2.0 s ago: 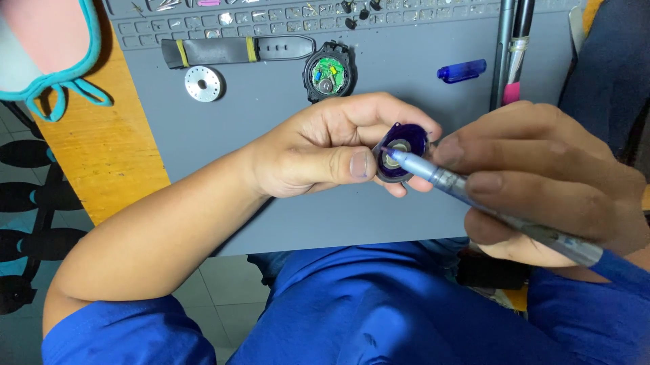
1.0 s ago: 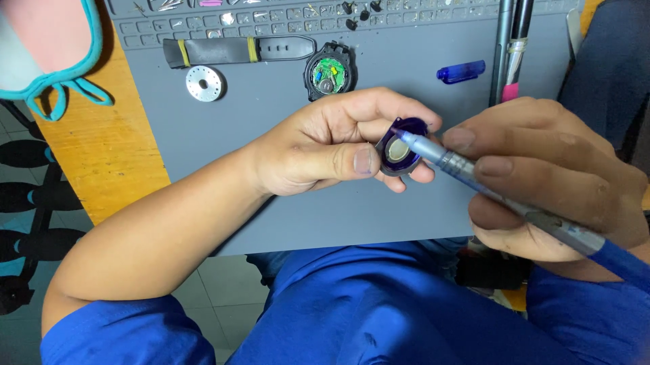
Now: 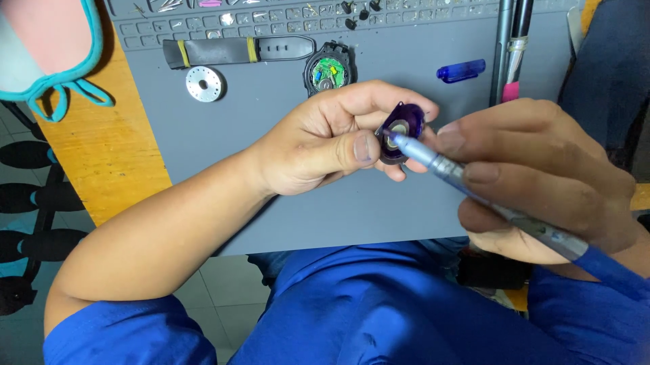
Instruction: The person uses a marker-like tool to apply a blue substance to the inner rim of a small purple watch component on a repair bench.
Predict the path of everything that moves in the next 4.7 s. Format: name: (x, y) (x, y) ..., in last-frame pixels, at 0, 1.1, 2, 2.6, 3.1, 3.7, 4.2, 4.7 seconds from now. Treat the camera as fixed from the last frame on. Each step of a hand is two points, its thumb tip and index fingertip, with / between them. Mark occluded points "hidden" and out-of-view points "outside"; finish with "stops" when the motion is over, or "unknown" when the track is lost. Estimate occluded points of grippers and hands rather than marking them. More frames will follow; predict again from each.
blue and silver marker pen: (510, 210) (513, 198) (515, 206) (524, 197) (520, 202) (516, 205) (511, 209) (509, 210)
left hand: (377, 151)/(426, 111) (375, 139)/(427, 119) (375, 144)/(427, 119) (376, 145)/(428, 113) (378, 145)/(430, 117) (374, 145)/(428, 119) (370, 144)/(421, 128) (372, 140)/(427, 132)
right hand: (459, 212)/(467, 173) (462, 194)/(471, 160) (460, 194)/(477, 160) (475, 190)/(488, 151) (483, 209)/(482, 154) (462, 207)/(479, 167) (462, 210)/(474, 175) (461, 204)/(466, 171)

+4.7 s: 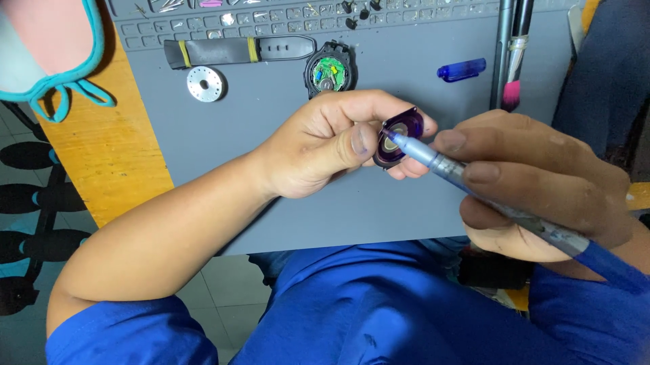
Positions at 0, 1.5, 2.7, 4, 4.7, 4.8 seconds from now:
purple watch case: (398, 138) (398, 139) (398, 140) (394, 137) (368, 146) (366, 141)
blue and silver marker pen: (510, 210) (515, 200) (520, 204) (516, 188) (472, 178) (475, 168)
left hand: (372, 139)/(427, 132) (372, 142)/(428, 133) (373, 145)/(427, 131) (371, 146)/(422, 118) (351, 137)/(391, 130) (349, 127)/(392, 127)
right hand: (462, 204)/(466, 171) (475, 210)/(475, 156) (474, 202)/(483, 154) (472, 175)/(478, 149) (441, 178)/(443, 149) (446, 166)/(444, 138)

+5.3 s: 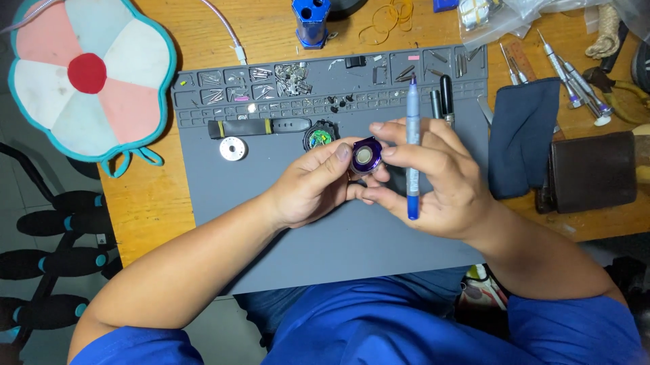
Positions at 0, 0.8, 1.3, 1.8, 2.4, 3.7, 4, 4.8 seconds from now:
purple watch case: (366, 155) (378, 166) (379, 149) (384, 146) stops
blue and silver marker pen: (412, 148) (429, 145) (495, 191) (481, 202) (484, 203) (491, 203) (487, 199) (488, 198)
left hand: (347, 152)/(379, 159) (352, 172)/(399, 159) (351, 159)/(404, 139) (356, 156)/(411, 127) (357, 153)/(413, 126) (359, 155)/(415, 131) (358, 155)/(414, 127) (358, 154)/(411, 124)
right hand: (360, 194)/(389, 154) (367, 188)/(401, 157) (474, 179)/(469, 156) (440, 203)/(442, 164) (441, 192)/(443, 164) (447, 197)/(445, 165) (443, 195)/(443, 158) (446, 194)/(442, 167)

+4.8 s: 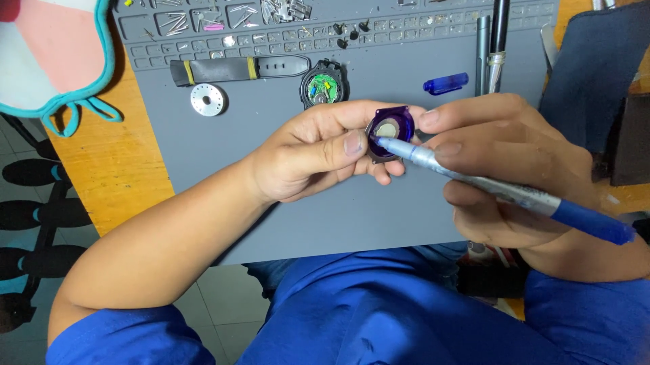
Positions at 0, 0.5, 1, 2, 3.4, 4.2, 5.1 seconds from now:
blue and silver marker pen: (496, 188) (500, 180) (504, 177) (502, 179) (510, 182) (509, 178) (506, 177)
right hand: (451, 184)/(448, 156) (455, 183)/(447, 146) (461, 184)/(445, 144) (458, 188)/(446, 146) (467, 187)/(462, 147) (470, 186)/(462, 142) (466, 183)/(457, 143)

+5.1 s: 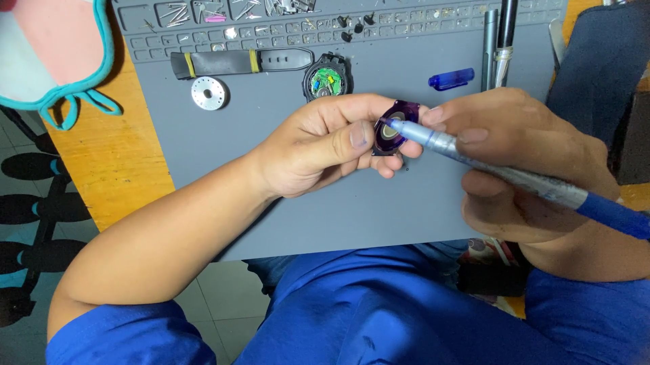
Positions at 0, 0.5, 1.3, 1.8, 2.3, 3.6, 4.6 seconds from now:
purple watch case: (395, 128) (394, 128) (395, 129) (396, 129) (395, 128) (405, 143) (398, 159)
blue and silver marker pen: (516, 175) (517, 177) (517, 180) (515, 181) (514, 182) (468, 121) (524, 204)
left hand: (368, 135)/(418, 118) (368, 133)/(416, 120) (368, 135)/(416, 121) (368, 135)/(418, 121) (370, 133)/(417, 122) (368, 151)/(428, 129) (379, 187)/(430, 149)
right hand: (474, 181)/(466, 140) (476, 180)/(467, 142) (477, 187)/(469, 145) (473, 183)/(469, 146) (478, 185)/(466, 149) (387, 174)/(444, 129) (486, 204)/(472, 160)

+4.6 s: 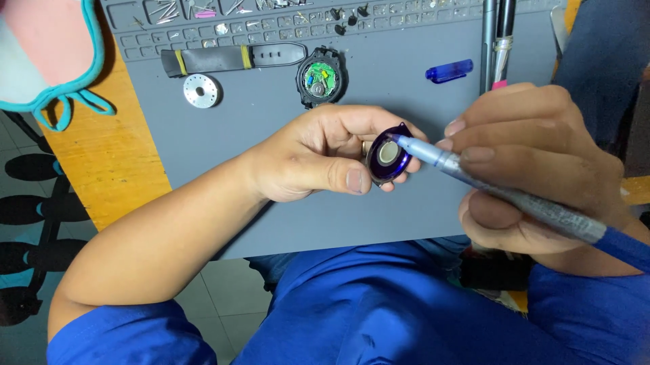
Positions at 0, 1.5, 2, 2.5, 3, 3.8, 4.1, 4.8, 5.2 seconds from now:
purple watch case: (389, 155) (389, 160) (385, 148) (378, 150) (395, 152) (387, 142) (386, 138) stops
blue and silver marker pen: (518, 201) (508, 207) (517, 195) (505, 169) (464, 150) (495, 207) (481, 207) (491, 202) (491, 206)
left hand: (368, 185)/(422, 145) (370, 190)/(416, 152) (361, 162)/(411, 148) (352, 159)/(405, 157) (372, 181)/(407, 114) (370, 179)/(417, 122) (371, 178)/(417, 115) stops
right hand: (478, 201)/(464, 155) (469, 224)/(448, 174) (481, 210)/(482, 173) (466, 168)/(456, 150) (378, 176)/(430, 149) (441, 187)/(442, 157) (431, 186)/(432, 151) (440, 176)/(441, 144) (441, 180)/(437, 153)

